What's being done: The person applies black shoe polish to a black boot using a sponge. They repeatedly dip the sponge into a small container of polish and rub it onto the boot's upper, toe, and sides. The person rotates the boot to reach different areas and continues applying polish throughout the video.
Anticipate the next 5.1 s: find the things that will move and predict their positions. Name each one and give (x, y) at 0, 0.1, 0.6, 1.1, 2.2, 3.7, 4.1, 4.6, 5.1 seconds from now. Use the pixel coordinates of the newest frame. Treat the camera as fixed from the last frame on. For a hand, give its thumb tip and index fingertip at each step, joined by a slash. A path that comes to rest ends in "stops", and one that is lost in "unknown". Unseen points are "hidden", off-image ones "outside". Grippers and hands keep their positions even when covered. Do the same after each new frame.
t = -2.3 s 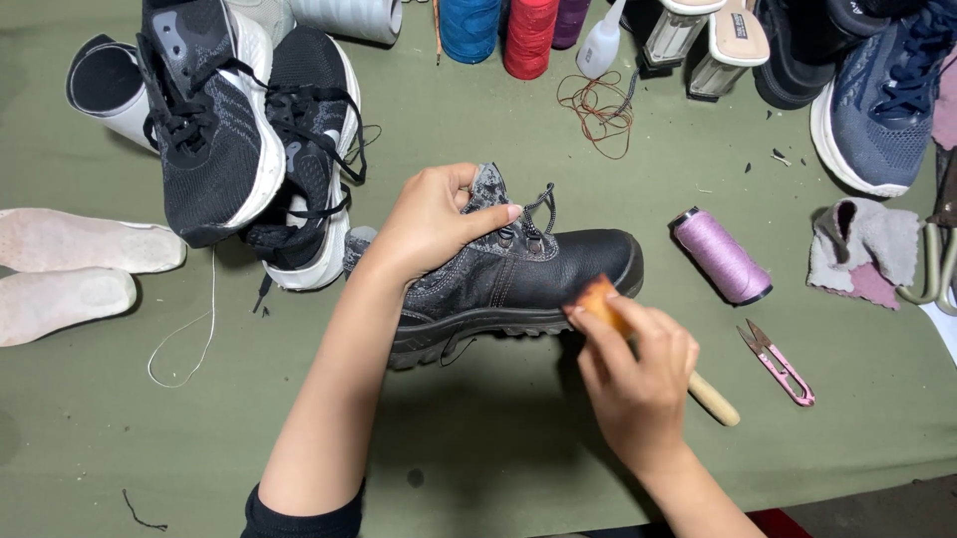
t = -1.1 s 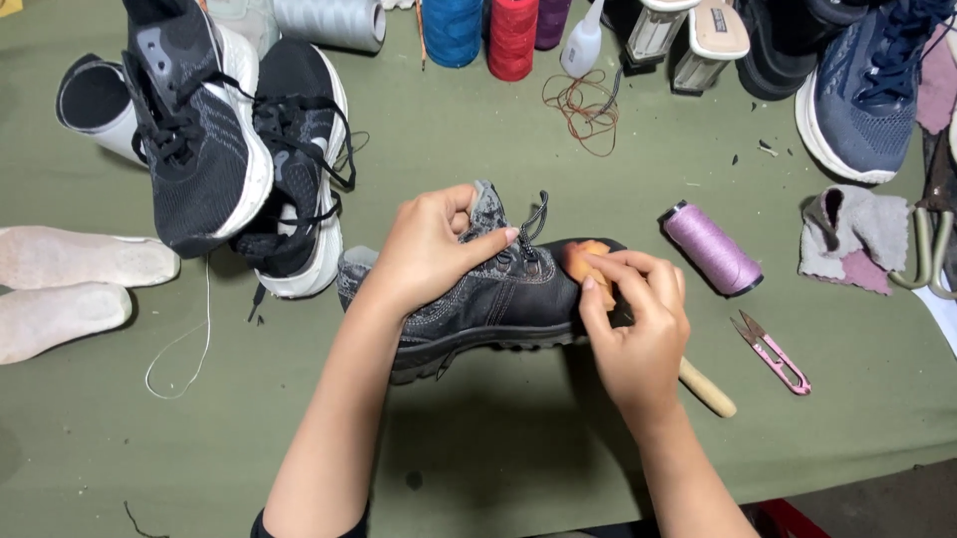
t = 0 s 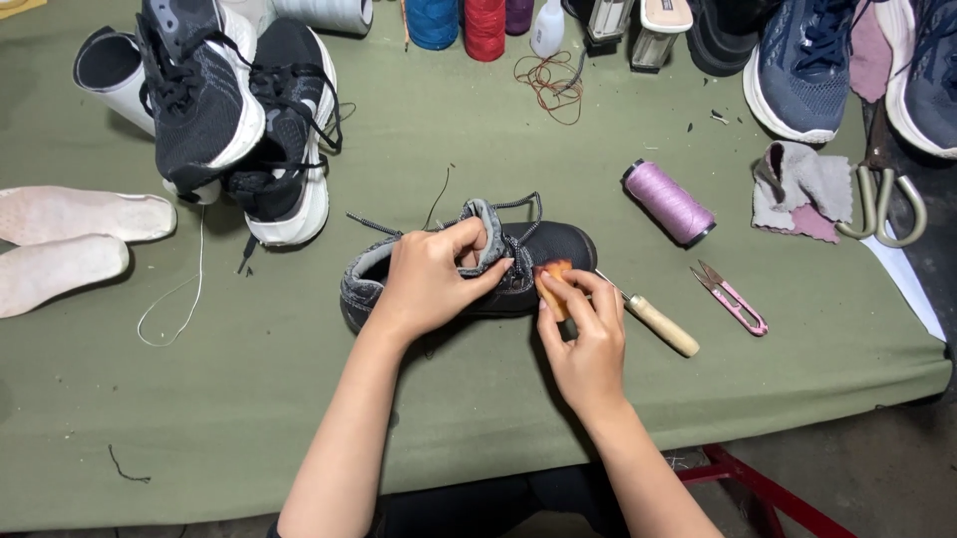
black leather boot: (476, 279) (475, 276) (475, 275) (476, 268) (469, 288) (473, 304) (474, 307) (473, 305) (469, 300)
orange sponge: (555, 287) (554, 285) (535, 295) (520, 289) (563, 281) (562, 280) (565, 285) (561, 284) (569, 296)
right hand: (549, 299)/(544, 277) (548, 300)/(543, 277) (529, 312)/(526, 290) (528, 319)/(517, 299) (560, 310)/(549, 302) (539, 305)/(537, 304) (549, 305)/(548, 303) (543, 304)/(545, 310) (570, 323)/(567, 325)

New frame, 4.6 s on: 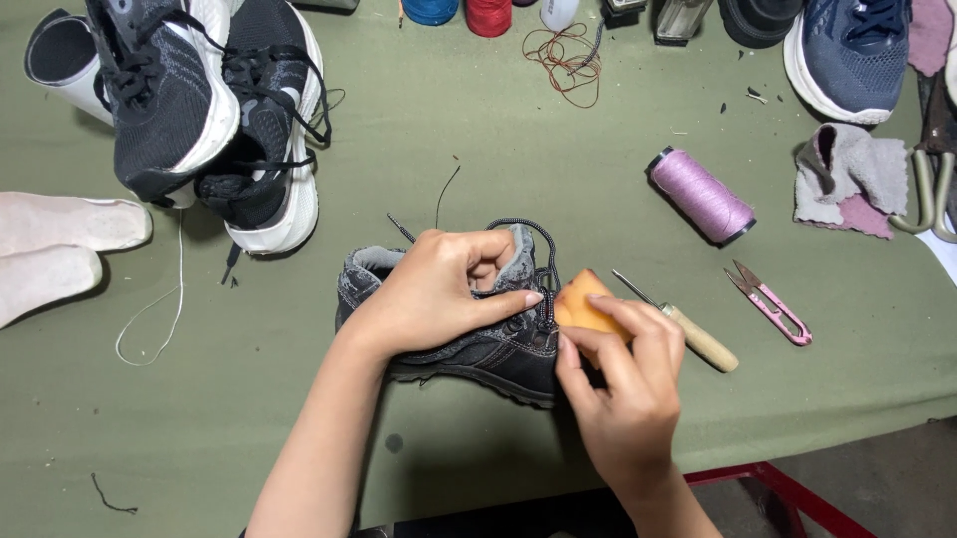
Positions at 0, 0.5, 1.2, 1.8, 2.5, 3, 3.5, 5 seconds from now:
black leather boot: (486, 332) (481, 326) (470, 270) (495, 289) (495, 298) (493, 271) (491, 260) (488, 300)
orange sponge: (588, 306) (596, 318) (553, 276) (556, 292) (574, 297) (516, 270) (491, 268) (529, 296)
left hand: (534, 296)/(474, 284) (538, 280)/(473, 265) (548, 219)/(472, 193) (556, 266)/(478, 212) (527, 246)/(459, 233) (524, 204)/(479, 208) (520, 191)/(479, 194) (518, 236)/(473, 244)
right hand: (567, 329)/(569, 336) (597, 348)/(594, 351) (582, 282)/(576, 288) unknown

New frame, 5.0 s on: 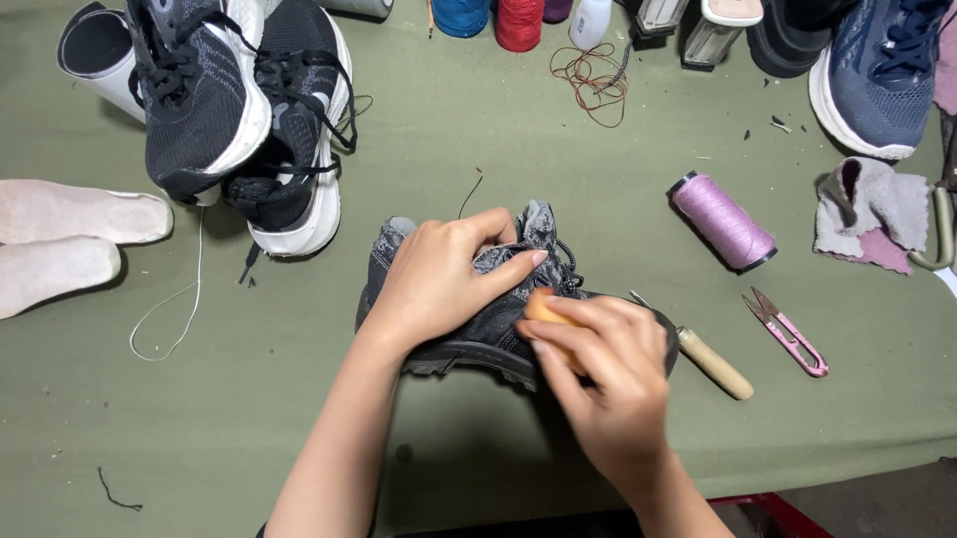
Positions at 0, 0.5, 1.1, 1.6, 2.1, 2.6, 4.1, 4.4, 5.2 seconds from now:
black leather boot: (505, 317) (510, 327) (510, 318) (511, 323) (517, 323) (517, 216) (506, 211) stops
orange sponge: (549, 315) (606, 353) (553, 340) (577, 341) (594, 394) (553, 313) (679, 302) (672, 317) (623, 338)
round tin of black shoe polish: hidden hidden hidden hidden hidden hidden outside (43, 327) (192, 386)
left hand: (539, 255)/(493, 260) (523, 309)/(505, 269) (518, 291)/(508, 254) (517, 298)/(506, 262) (517, 309)/(505, 266) (518, 257)/(536, 221) outside (17, 383)/outside (246, 405)/(130, 362)
right hand: (546, 333)/(536, 326) (599, 358)/(592, 359) (550, 355)/(543, 352) (573, 349)/(565, 343) (590, 421)/(578, 415) (551, 341)/(546, 336) (686, 321)/(696, 313) (678, 336)/(686, 331) (635, 356)/(639, 347)

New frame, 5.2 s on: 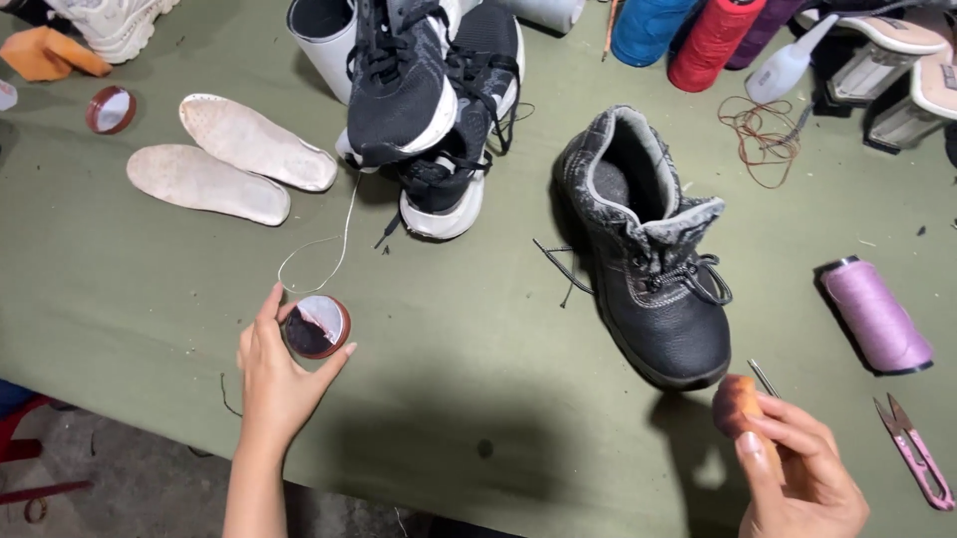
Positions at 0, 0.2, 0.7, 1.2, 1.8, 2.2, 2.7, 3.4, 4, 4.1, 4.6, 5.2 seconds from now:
orange sponge: (736, 405) (747, 417) (690, 449) (627, 440) (616, 434) (624, 441) (654, 446) (664, 449) (652, 457) (636, 459) (630, 460) (652, 451)
round tin of black shoe polish: (316, 326) (378, 358) (390, 350) (573, 438) (591, 424) (598, 428) (611, 434) (618, 442) (612, 444) (616, 442) (617, 435) (609, 447)
left hand: (353, 356)/(275, 290) (382, 397)/(300, 321) (412, 389)/(369, 307) (584, 454)/(573, 408) (594, 453)/(583, 378) (598, 486)/(600, 368) (604, 487)/(630, 369) (607, 494)/(638, 375) (600, 499)/(630, 382) (599, 499)/(630, 383) (598, 497)/(632, 384) (592, 496)/(623, 385)
right hand: (745, 428)/(753, 420) (751, 440)/(763, 430) (685, 467)/(689, 454) (605, 455)/(607, 437) (631, 490)/(601, 455) (643, 485)/(613, 461) (667, 481)/(627, 464) (680, 484)/(640, 466) (659, 500)/(630, 482) (648, 503)/(622, 483) (664, 508)/(624, 492) (683, 494)/(651, 483)

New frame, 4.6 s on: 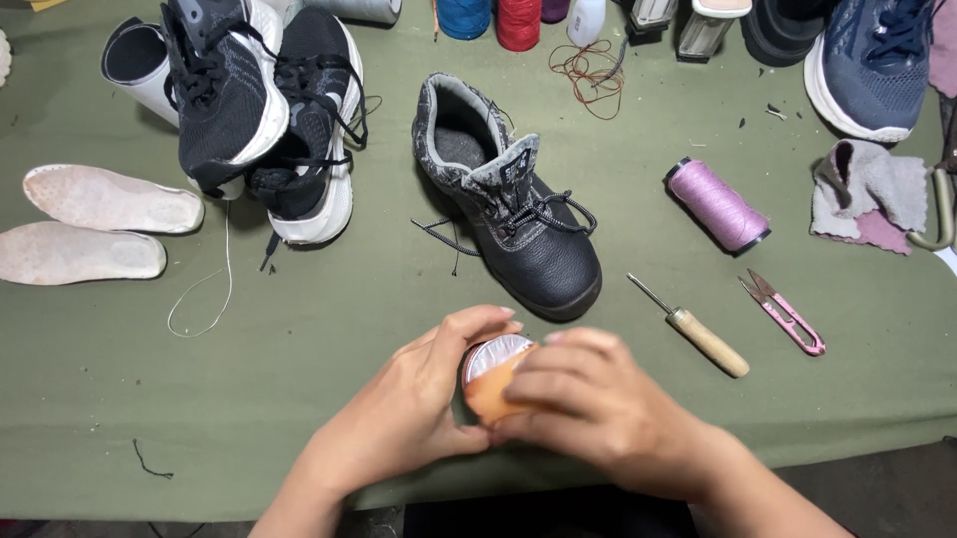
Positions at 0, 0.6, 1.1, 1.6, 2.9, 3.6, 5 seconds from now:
orange sponge: (501, 389) (519, 374) (520, 375) (520, 369) (647, 374) (656, 357) (586, 275)
round tin of black shoe polish: (499, 374) (492, 386) (489, 390) (488, 389) hidden hidden hidden
left hand: (499, 436)/(498, 323) (494, 437)/(484, 325) stops
right hand: (534, 420)/(504, 419) (550, 403)/(525, 403) (558, 396)/(528, 400) (549, 399)/(532, 397) (672, 364)/(639, 342) (685, 349)/(650, 328) (579, 313)/(562, 274)

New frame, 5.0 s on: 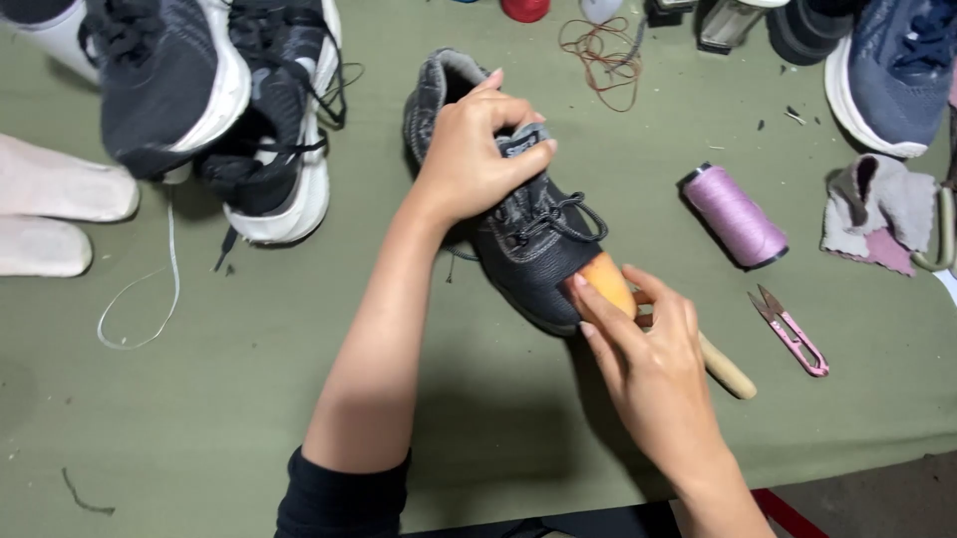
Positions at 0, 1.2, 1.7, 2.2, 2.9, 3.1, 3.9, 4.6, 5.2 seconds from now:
orange sponge: (603, 287) (626, 301) (647, 312) (589, 338) (680, 299) (629, 306) (624, 321) (626, 316) (606, 274)
right hand: (591, 327)/(577, 285) (636, 329)/(628, 302) (657, 342)/(651, 315) (597, 357)/(581, 333) (679, 330)/(668, 301) (642, 330)/(639, 300) (625, 342)/(625, 322) (628, 334)/(625, 317) (612, 296)/(607, 272)

